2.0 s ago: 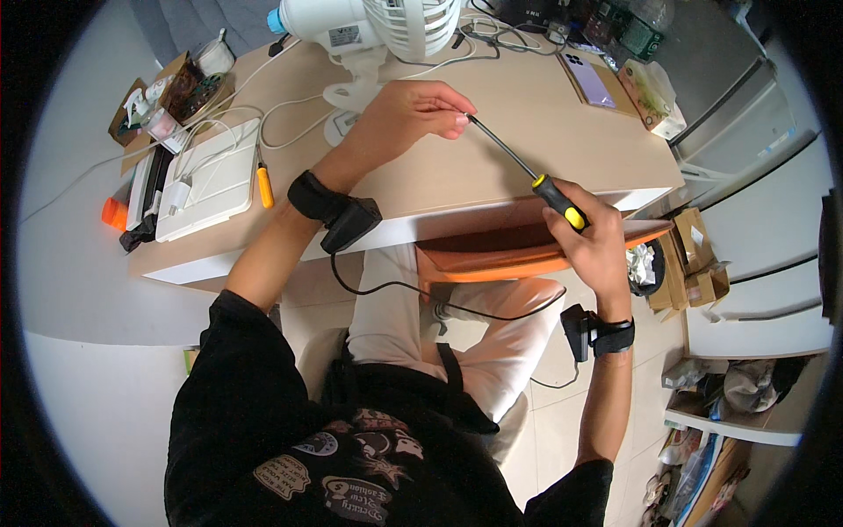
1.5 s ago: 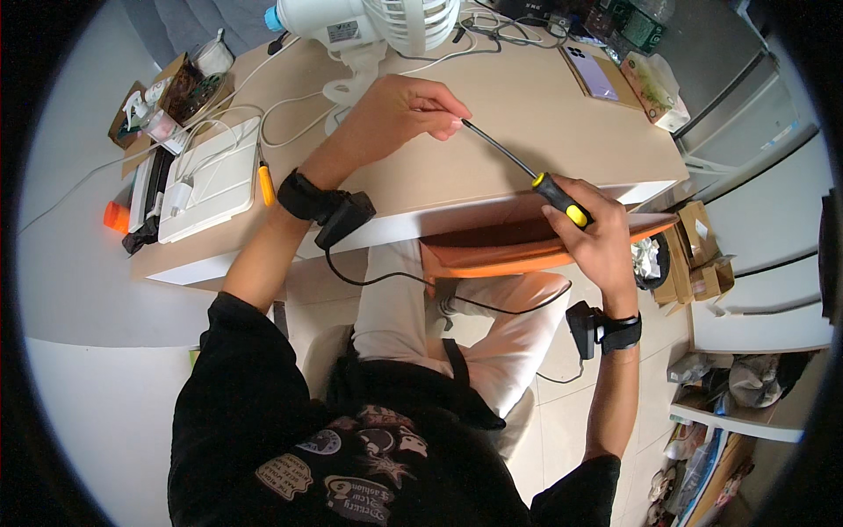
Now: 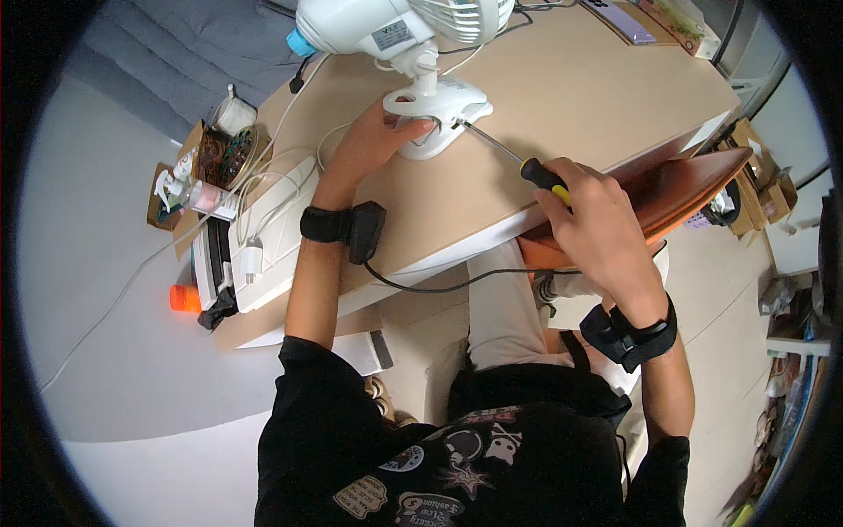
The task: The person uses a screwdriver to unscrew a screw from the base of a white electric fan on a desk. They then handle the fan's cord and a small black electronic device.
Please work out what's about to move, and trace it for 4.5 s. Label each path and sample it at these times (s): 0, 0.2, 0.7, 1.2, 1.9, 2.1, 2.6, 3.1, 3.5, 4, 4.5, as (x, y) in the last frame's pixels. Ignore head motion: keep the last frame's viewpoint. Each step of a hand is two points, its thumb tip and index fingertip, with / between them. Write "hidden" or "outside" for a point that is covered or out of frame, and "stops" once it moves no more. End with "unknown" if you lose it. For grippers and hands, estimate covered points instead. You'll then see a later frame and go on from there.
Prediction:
black and yellow screwdriver: (531, 169) (530, 169) (530, 169) (526, 169) (527, 165) (529, 166) (535, 155) (528, 159) (531, 167) (553, 180) (555, 169)
left hand: (430, 126)/(417, 100) (423, 123)/(410, 98) (410, 118)/(402, 91) (404, 116)/(401, 91) (408, 119)/(401, 89) (408, 122)/(402, 91) (406, 124)/(399, 93) (501, 159)/(518, 139) (504, 165)/(514, 149) (513, 179)/(532, 159) (513, 166)/(527, 145)
right hand: (549, 198)/(554, 178) (551, 198)/(557, 180) (551, 197)/(557, 180) (548, 198)/(552, 177) (546, 188)/(556, 173) (550, 194)/(561, 159) (566, 164)/(571, 173) (555, 159)/(558, 168) (569, 218)/(586, 179) (579, 224)/(593, 182) (581, 211)/(598, 173)

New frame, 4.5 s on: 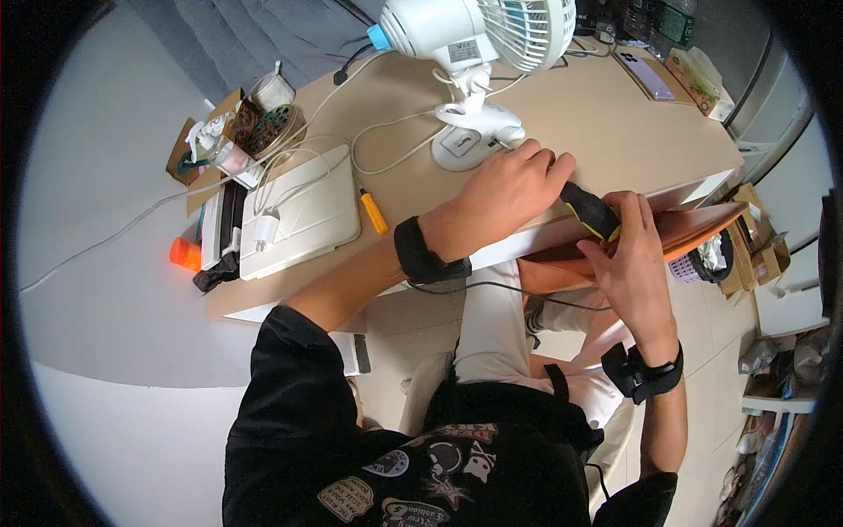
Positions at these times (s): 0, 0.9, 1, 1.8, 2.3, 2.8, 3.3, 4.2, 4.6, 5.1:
black and yellow screwdriver: (572, 195) (581, 204) (578, 199) (555, 182) (541, 190) (540, 194) (560, 173) (564, 170) (567, 155) (572, 148)
white electric fan with blue blades: (472, 43) (472, 43) (472, 43) (468, 45) (462, 44) (462, 46) (458, 44) (457, 47) (455, 45) (451, 52)
left hand: (535, 188)/(551, 171) (546, 199)/(563, 183) (539, 192)/(555, 174) (459, 123)/(441, 103) (455, 116)/(440, 107) (459, 121)/(436, 115) (456, 121)/(435, 113) (457, 123)/(433, 113) (460, 123)/(432, 110) (478, 130)/(463, 107)
right hand: (589, 234)/(608, 203) (590, 228)/(610, 211) (592, 227)/(613, 211) (590, 226)/(612, 210) (562, 253)/(588, 228) (556, 261)/(583, 229) (604, 223)/(612, 189) (596, 193)/(604, 186) (597, 181)/(605, 165) (614, 138)/(609, 157)

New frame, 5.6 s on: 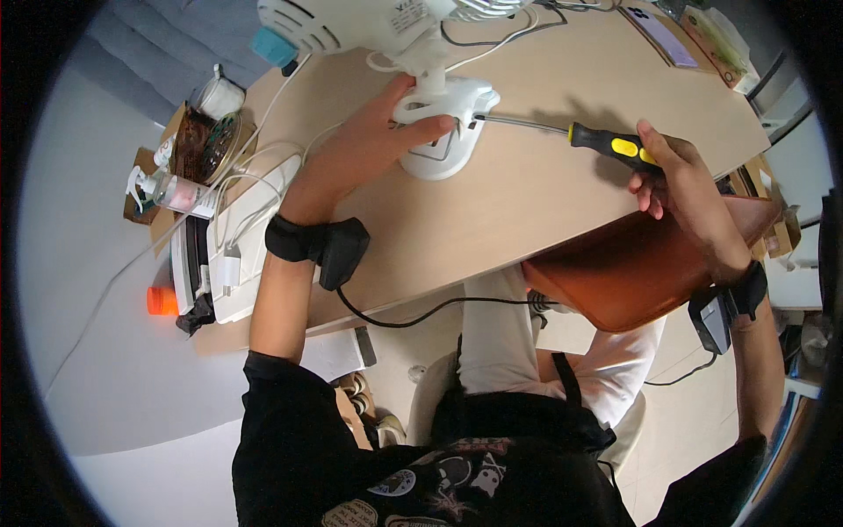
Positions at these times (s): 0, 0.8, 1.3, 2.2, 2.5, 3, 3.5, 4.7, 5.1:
black and yellow screwdriver: (581, 136) (578, 142) (579, 144) (572, 137) (571, 142) (575, 149) (578, 114) (576, 147) (572, 149)
right hand: (639, 130)/(629, 156) (628, 154)/(625, 157) (634, 144)/(627, 156) (626, 130)/(619, 166) (619, 166)/(624, 166) (629, 185)/(634, 175) (629, 124)/(629, 123) (611, 168)/(599, 184) (607, 187)/(612, 165)

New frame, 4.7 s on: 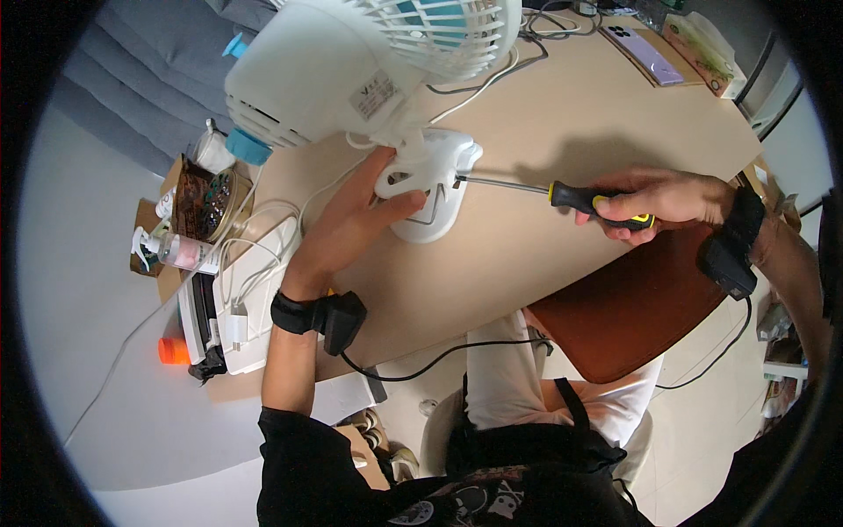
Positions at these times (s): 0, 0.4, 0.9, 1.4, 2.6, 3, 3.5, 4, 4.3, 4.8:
white electric fan with blue blades: (377, 79) (376, 78) (383, 78) (382, 77) (394, 74) (392, 75) (389, 77) (386, 80) (392, 67) (392, 57)
right hand: (596, 216)/(586, 229) (595, 230)/(599, 206) (583, 226)/(604, 227) (571, 212)/(592, 188) (581, 222)/(586, 215) (576, 213)/(585, 194) (570, 222)/(575, 213) (565, 223)/(580, 212) (562, 211)/(584, 234) (557, 212)/(577, 215)

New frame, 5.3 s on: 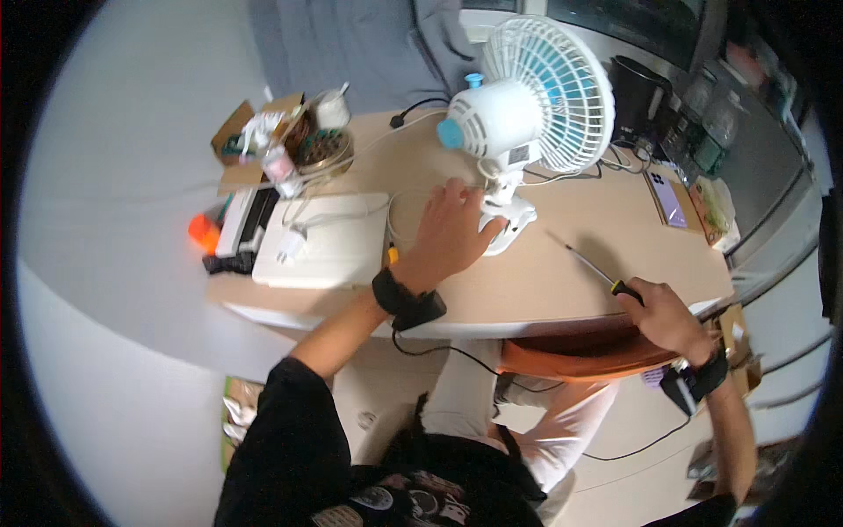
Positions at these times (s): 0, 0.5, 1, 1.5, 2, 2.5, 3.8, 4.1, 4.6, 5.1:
black and yellow screwdriver: (619, 289) (636, 296) (634, 299) (635, 294) (631, 264) (563, 233) stops
white electric fan with blue blades: (524, 126) (514, 126) (487, 122) (494, 122) (408, 71) (360, 66) (447, 80) (453, 80) (465, 86) (460, 81)
white fan power cord: (547, 182) (547, 182) (547, 182) (547, 182) (547, 182) (547, 182) (604, 94) (622, 123) (600, 158) (510, 195)
left hand: (498, 223)/(478, 191) (506, 208)/(485, 183) (453, 187)/(452, 164) (481, 171)/(472, 149) (442, 134)/(438, 111) (385, 144)/(392, 140) (455, 141)/(458, 115) (456, 136)/(454, 117) (464, 150)/(460, 125) (462, 158)/(450, 120)
right hand: (621, 300)/(626, 300) (638, 302)/(642, 299) (636, 305)/(643, 300) (639, 302)/(645, 297) (632, 273)/(643, 266) (575, 223)/(581, 191) (609, 90)/(625, 112) (606, 118)/(622, 141) (597, 142)/(600, 150) (565, 263)/(558, 230)

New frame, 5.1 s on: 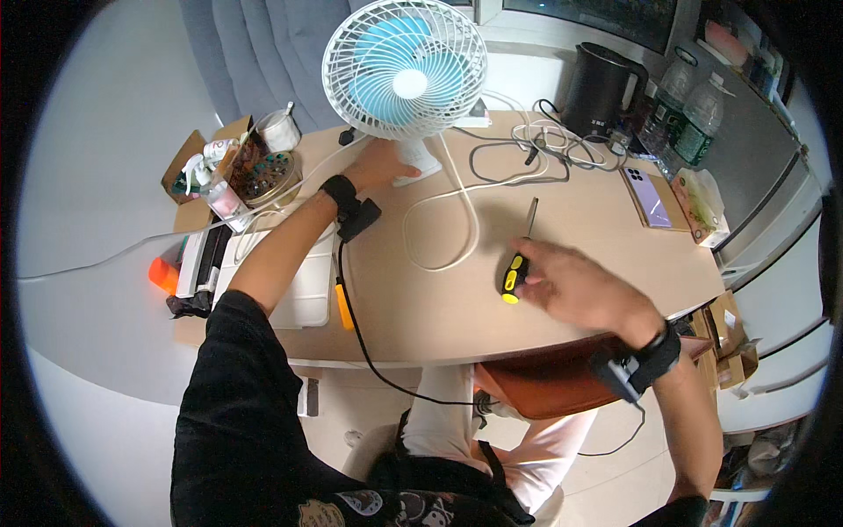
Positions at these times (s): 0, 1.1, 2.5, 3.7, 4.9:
white electric fan with blue blades: (406, 90) (362, 45) stops
white fan power cord: (461, 217) (408, 181) (516, 45) (548, 73) (531, 39)
left hand: (418, 173)/(404, 132) (403, 172)/(397, 158) (506, 10)/outside (531, 10)/(521, 4) (516, 1)/outside
right hand: (527, 291)/(519, 252) (530, 366)/(523, 323) (542, 358)/(536, 337) (596, 404)/(579, 369) (516, 464)/(513, 443)

